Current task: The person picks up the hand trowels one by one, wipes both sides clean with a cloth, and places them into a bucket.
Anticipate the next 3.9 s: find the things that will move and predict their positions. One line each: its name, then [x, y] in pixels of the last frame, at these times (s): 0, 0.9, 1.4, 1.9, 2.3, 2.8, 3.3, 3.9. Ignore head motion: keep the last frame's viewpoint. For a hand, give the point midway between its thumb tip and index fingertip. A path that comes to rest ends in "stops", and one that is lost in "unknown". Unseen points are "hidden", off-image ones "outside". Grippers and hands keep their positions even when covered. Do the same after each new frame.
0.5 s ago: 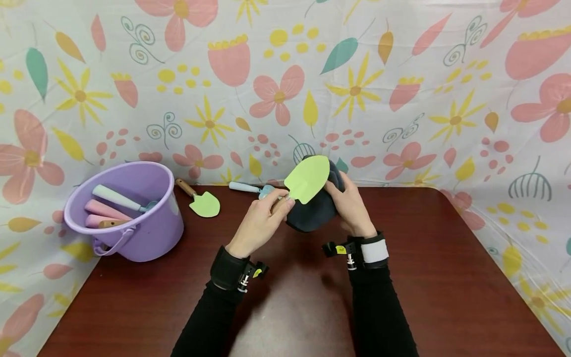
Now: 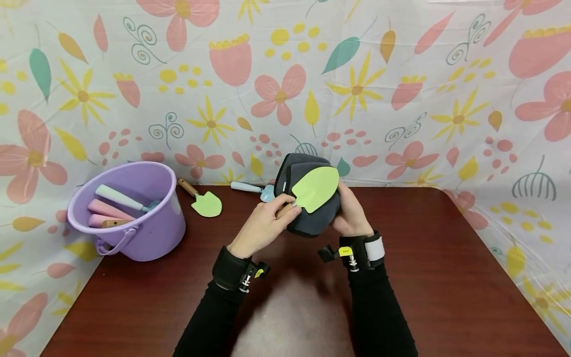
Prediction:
green trowel with wooden handle: [305, 195] [299, 199] [301, 196] [311, 205] [310, 205] [305, 202] [298, 190] [298, 186]
dark gray cloth: [308, 194] [336, 186] [323, 194] [310, 195] [318, 190] [335, 183] [337, 187] [323, 200]
left hand: [308, 209] [292, 218] [294, 216] [301, 223] [297, 223] [292, 220] [295, 208] [296, 209]
right hand: [338, 175] [368, 165] [349, 171] [347, 179] [358, 178] [370, 167] [368, 166] [349, 173]

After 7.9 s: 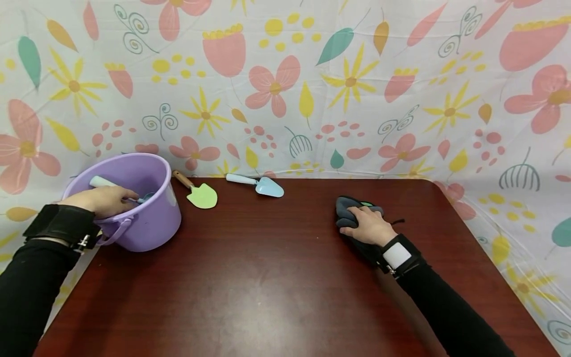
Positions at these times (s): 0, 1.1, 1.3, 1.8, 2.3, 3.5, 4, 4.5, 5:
dark gray cloth: hidden [357, 224] [357, 224] [352, 226] [352, 233] [346, 208] [318, 199] [299, 198] [304, 201]
light blue trowel: [256, 182] [256, 182] [256, 182] [256, 183] [255, 187] [266, 182] [274, 181] [285, 184] [287, 190]

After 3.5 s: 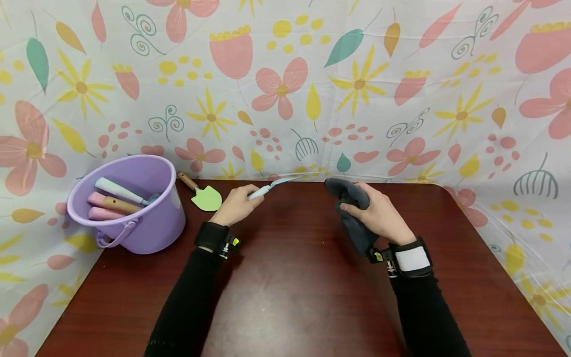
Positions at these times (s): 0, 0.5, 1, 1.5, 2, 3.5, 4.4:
dark gray cloth: [354, 213] [325, 204] [305, 202] [311, 206] [323, 200] [313, 180] [342, 177]
light blue trowel: [271, 185] [280, 185] [291, 188] [294, 194] [296, 194] [298, 198] [303, 193]
left hand: [272, 198] [284, 198] [296, 201] [300, 204] [297, 209] [307, 207] [305, 206]
right hand: [353, 197] [326, 189] [306, 189] [315, 187] [329, 181] [319, 175] [352, 168]

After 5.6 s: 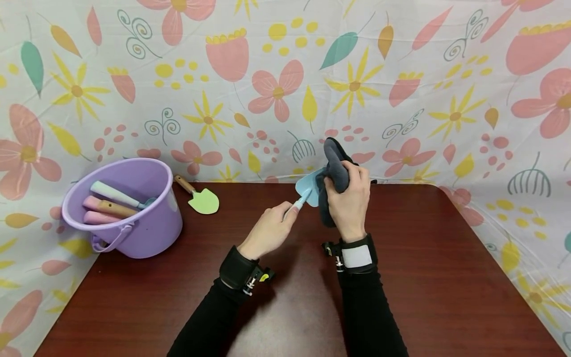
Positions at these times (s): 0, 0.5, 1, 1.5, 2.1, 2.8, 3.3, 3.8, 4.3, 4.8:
dark gray cloth: [333, 180] [363, 173] [325, 193] [328, 192] [352, 187] [335, 189] [322, 191] [346, 186] [357, 184] [355, 181]
light blue trowel: [304, 196] [308, 200] [309, 196] [314, 206] [313, 211] [317, 209] [318, 213] [314, 211] [307, 206] [287, 197]
left hand: [305, 215] [304, 218] [304, 218] [308, 225] [306, 227] [310, 228] [310, 230] [307, 229] [303, 223] [284, 214]
right hand: [343, 170] [375, 165] [342, 175] [352, 174] [376, 168] unknown

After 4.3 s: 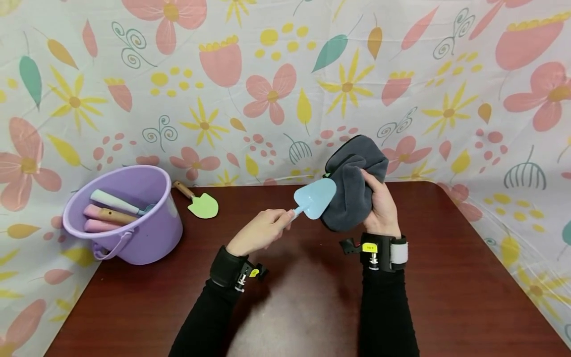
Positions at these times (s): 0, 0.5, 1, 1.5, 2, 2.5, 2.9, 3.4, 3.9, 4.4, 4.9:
dark gray cloth: [352, 183] [350, 181] [353, 194] [358, 213] [365, 221] [362, 228] [356, 235] stops
light blue trowel: [303, 206] [283, 199] [229, 186] [170, 182] [127, 190] [135, 212] [139, 211] [139, 213] [133, 217] [126, 221] [119, 225]
left hand: [300, 224] [281, 215] [226, 201] [165, 197] [126, 202] [139, 216] [149, 204] [150, 203] [158, 193] [177, 186] [213, 187]
right hand: [373, 165] [368, 162] [362, 174] [360, 195] [368, 202] [365, 213] [358, 222] stops

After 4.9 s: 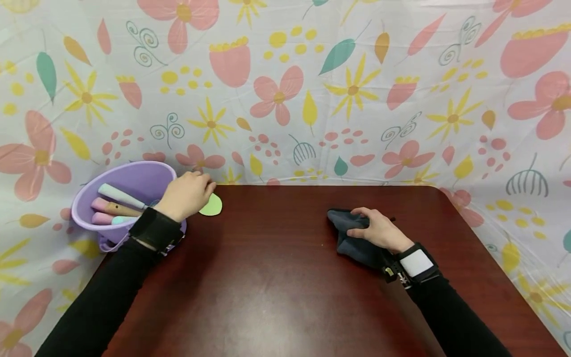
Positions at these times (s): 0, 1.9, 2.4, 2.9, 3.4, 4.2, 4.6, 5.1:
dark gray cloth: [357, 238] [353, 246] [352, 212] [335, 192] [313, 196] [302, 199] [322, 194] [330, 191]
green trowel with wooden handle: [205, 201] hidden [234, 191] [255, 186] [278, 184] [285, 188] [293, 193] [293, 192]
right hand: [359, 222] [355, 234] [363, 200] [348, 172] [324, 177] [312, 184] [334, 178] [342, 173]

